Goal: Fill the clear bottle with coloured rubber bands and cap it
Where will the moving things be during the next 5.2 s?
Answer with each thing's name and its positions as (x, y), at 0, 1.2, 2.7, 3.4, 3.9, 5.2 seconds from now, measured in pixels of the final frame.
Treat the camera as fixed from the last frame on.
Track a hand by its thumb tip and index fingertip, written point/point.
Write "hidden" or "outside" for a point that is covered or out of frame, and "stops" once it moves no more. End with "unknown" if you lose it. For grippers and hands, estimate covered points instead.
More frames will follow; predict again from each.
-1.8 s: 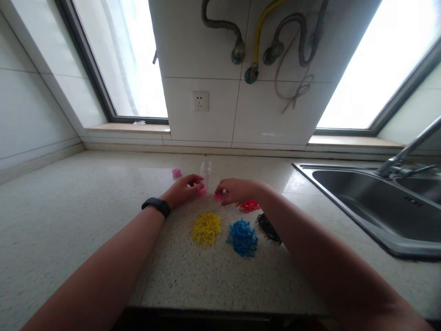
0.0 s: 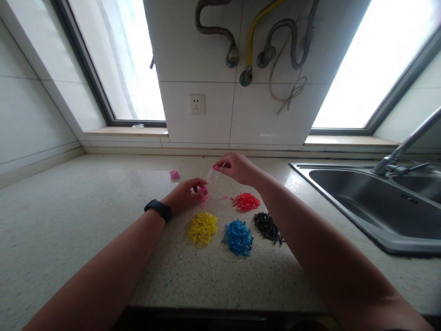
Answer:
clear plastic bottle: (209, 182) (205, 182) (206, 183) (206, 183) (206, 183) (240, 175)
bunch of pink rubber bands: (216, 167) (206, 192) (206, 192) (206, 192) (207, 195) (244, 188)
left hand: (206, 193)/(207, 186) (205, 191)/(205, 186) (203, 206)/(203, 206) (200, 168)/(201, 168) (212, 190)/(207, 179) (247, 187)/(244, 175)
right hand: (215, 169)/(213, 169) (225, 186)/(222, 186) (227, 199)/(227, 197) (226, 199)/(227, 197) (217, 162)/(218, 162) (243, 196)/(241, 184)

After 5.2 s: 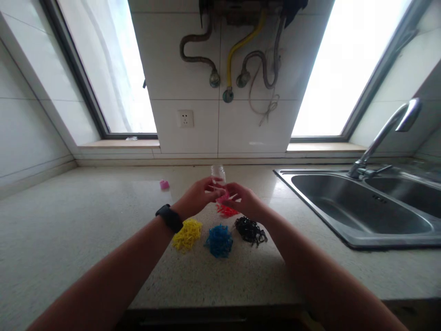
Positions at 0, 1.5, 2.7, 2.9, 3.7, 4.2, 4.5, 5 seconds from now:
clear plastic bottle: (219, 182) (241, 179) (232, 189) stops
bunch of pink rubber bands: (222, 194) (243, 188) (239, 194) stops
bunch of red rubber bands: (226, 210) (229, 202) (218, 183) (218, 185) (221, 186) (221, 187) (222, 189) (227, 192)
left hand: (224, 193)/(224, 182) (224, 203)/(226, 203) (217, 185)/(218, 183) stops
right hand: (222, 201)/(223, 190) (241, 192)/(243, 185) (239, 201)/(238, 190) stops

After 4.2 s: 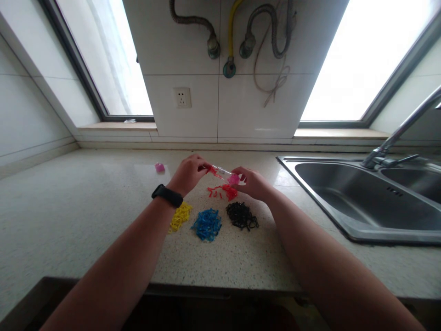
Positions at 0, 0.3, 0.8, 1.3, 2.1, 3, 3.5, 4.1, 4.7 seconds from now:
clear plastic bottle: (226, 175) (225, 174) (224, 174) (224, 173) (237, 162) (235, 164) (237, 162) (233, 165) (232, 166)
bunch of red rubber bands: (212, 170) (214, 172) (219, 175) (220, 175) (236, 168) (235, 170) (236, 170) (234, 172) (233, 173)
left hand: (209, 169)/(212, 168) (209, 170)/(212, 167) (209, 168)/(212, 166) (200, 159)/(201, 157) (183, 197)/(178, 197) (180, 200)/(177, 200) (210, 192)/(208, 192) (213, 195)/(212, 194) (213, 191)/(211, 193)
right hand: (234, 186)/(232, 174) (233, 186)/(232, 174) (232, 186)/(231, 174) (230, 185)/(230, 174) (235, 174)/(236, 169) (233, 178)/(236, 170) (234, 177)/(237, 170) (233, 179)/(236, 172) (232, 181)/(235, 173)

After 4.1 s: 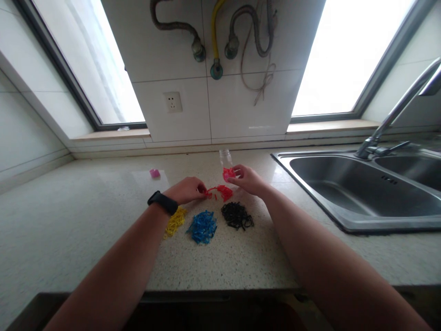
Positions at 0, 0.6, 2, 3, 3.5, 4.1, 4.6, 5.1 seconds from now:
bunch of red rubber bands: (222, 192) (222, 192) (222, 191) (216, 192) (218, 190) (214, 179) (211, 153) (217, 157)
left hand: (208, 197)/(207, 196) (208, 193)/(206, 195) (229, 198)/(226, 192) (210, 198)/(217, 185) (217, 196)/(220, 194) (213, 180)/(214, 182) (209, 154)/(211, 154) (215, 157)/(217, 158)

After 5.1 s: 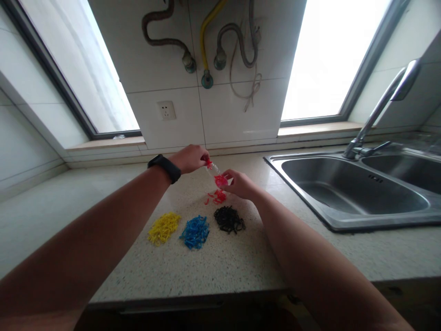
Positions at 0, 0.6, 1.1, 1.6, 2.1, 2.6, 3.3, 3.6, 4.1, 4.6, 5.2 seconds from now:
clear plastic bottle: (217, 175) (217, 174) (217, 173) (218, 172) (218, 168) (210, 168) (187, 175) (178, 175) (188, 175) stops
bunch of red rubber bands: (220, 180) (221, 179) (220, 178) (220, 178) (219, 176) (210, 177) (186, 183) (179, 183) (187, 182) stops
bunch of red rubber bands: (208, 163) (210, 162) (210, 163) (213, 166) (219, 172) (210, 173) (187, 179) (179, 179) (188, 180) stops
left hand: (206, 163)/(208, 164) (207, 163)/(212, 162) (206, 160)/(213, 164) (210, 160)/(214, 158) (212, 151)/(214, 144) (195, 182)/(197, 174) (186, 189)/(189, 179) (179, 187)/(182, 180) (185, 189)/(189, 181) stops
right hand: (221, 187)/(222, 178) (222, 187)/(223, 177) (222, 186)/(223, 177) (221, 185)/(223, 177) (218, 181)/(220, 174) (210, 182)/(211, 175) (220, 177)/(216, 176) (214, 176)/(211, 176) (209, 179)/(209, 179) (210, 185)/(205, 187) (211, 192)/(206, 193)

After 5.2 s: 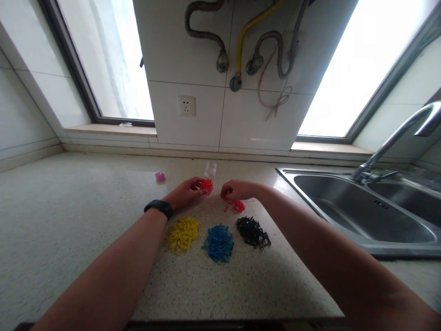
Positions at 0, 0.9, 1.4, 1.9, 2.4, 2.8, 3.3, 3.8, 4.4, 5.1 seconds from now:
clear plastic bottle: (209, 178) (209, 178) (209, 180) (212, 183) (222, 187) stops
bunch of red rubber bands: (207, 186) (207, 186) (207, 187) (209, 189) (217, 195) stops
bunch of red rubber bands: (207, 183) (208, 184) (208, 184) (210, 186) (218, 192) stops
bunch of red rubber bands: (238, 206) (239, 203) (239, 200) (238, 200) (244, 175) (235, 176) (230, 179) (223, 188) stops
left hand: (206, 192)/(208, 184) (206, 192)/(208, 185) (206, 193)/(208, 185) (207, 197)/(209, 187) (217, 202)/(217, 192) stops
right hand: (229, 199)/(222, 199) (237, 197)/(234, 197) (232, 210)/(233, 200) (240, 205)/(237, 204) (240, 174)/(241, 171) (233, 175)/(233, 173) (237, 172)/(230, 174) (241, 181)/(238, 180) (241, 207)/(238, 207) (242, 208)/(241, 208)

